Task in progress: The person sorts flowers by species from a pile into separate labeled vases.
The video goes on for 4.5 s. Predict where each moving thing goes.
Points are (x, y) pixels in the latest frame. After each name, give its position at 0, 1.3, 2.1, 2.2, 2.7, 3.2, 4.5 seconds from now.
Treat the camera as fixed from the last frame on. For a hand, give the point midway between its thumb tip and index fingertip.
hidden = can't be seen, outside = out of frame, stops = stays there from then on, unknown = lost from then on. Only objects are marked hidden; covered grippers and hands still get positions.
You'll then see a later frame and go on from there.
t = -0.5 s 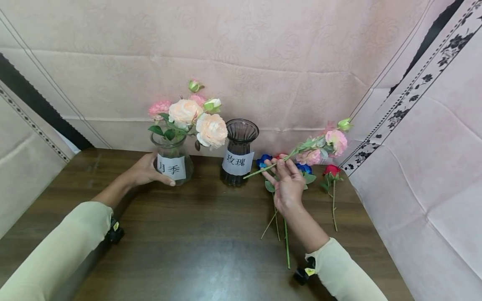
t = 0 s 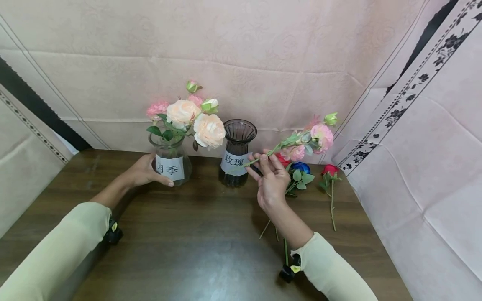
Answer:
pink flower sprig with bud: (300, 140) (247, 128) (241, 114) (242, 114) (230, 110) (204, 106) (195, 127)
right hand: (261, 152) (209, 138) (198, 130) (198, 130) (198, 131) (176, 132) (189, 182)

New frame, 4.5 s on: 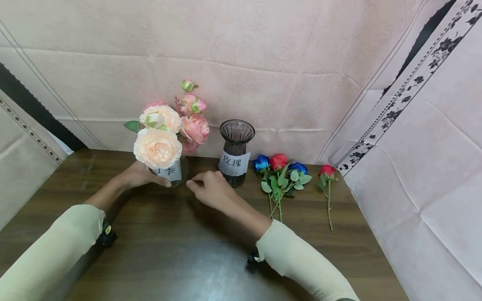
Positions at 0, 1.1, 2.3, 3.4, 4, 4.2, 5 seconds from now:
blue rose: (294, 176) (294, 176) (294, 176) (294, 177) (299, 176) (299, 175) (306, 178)
left hand: (168, 167) (154, 158) (154, 181) (210, 186) (219, 170) (223, 165) (230, 164)
right hand: (186, 183) (237, 186) (285, 193) (275, 204) (279, 198) (280, 194) (281, 189)

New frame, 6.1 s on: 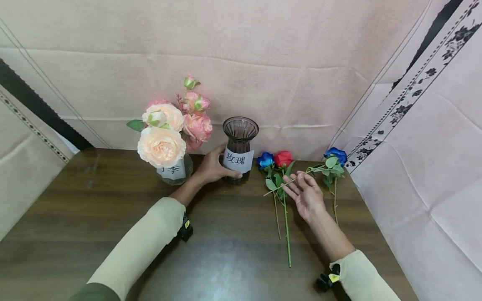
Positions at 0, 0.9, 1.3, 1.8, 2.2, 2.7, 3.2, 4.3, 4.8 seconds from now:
blue rose: (327, 167) (344, 153) (348, 142) (351, 129) (342, 123) (325, 107) (298, 106) (277, 118) (277, 118)
right hand: (297, 173) (309, 152) (312, 138) (312, 123) (300, 119) (277, 116) (256, 123) (279, 156) (289, 174)

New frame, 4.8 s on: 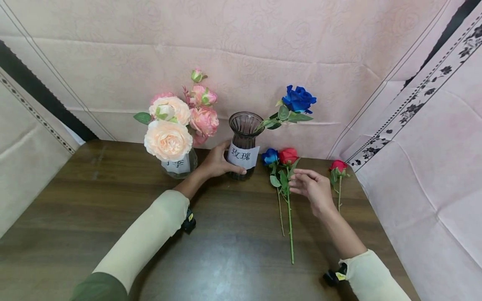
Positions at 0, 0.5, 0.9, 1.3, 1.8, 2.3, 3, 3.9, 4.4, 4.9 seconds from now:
long-stemmed red rose: (288, 178) (288, 178) (288, 178) (291, 179) (294, 178) (298, 171) (316, 161) (342, 147) (344, 132) (349, 114)
right hand: (294, 171) (291, 199) (288, 209) (287, 213) (288, 207) (286, 201) (293, 184) (307, 154) (308, 137) (307, 120)

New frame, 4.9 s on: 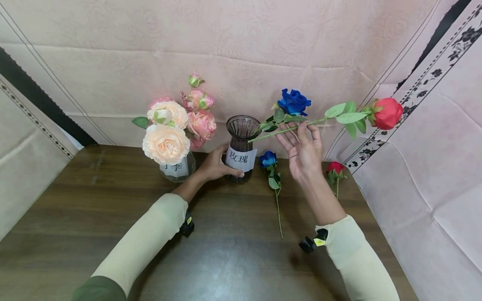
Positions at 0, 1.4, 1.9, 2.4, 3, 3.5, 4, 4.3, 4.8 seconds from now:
long-stemmed red rose: (343, 116) (309, 103) (298, 110) stops
right hand: (302, 122) (260, 125) (257, 132) (262, 149) (272, 163) (281, 174) (281, 191) (275, 201) (275, 201)

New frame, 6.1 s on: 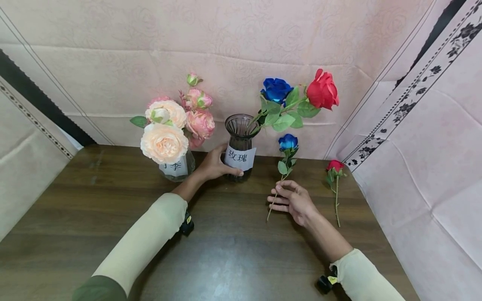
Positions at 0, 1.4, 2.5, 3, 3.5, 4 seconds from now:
blue rose: (286, 162) (326, 135) (335, 100) (322, 99) (295, 107) (298, 121)
right hand: (275, 186) (292, 145) (287, 114) (275, 116) (257, 127) (262, 129)

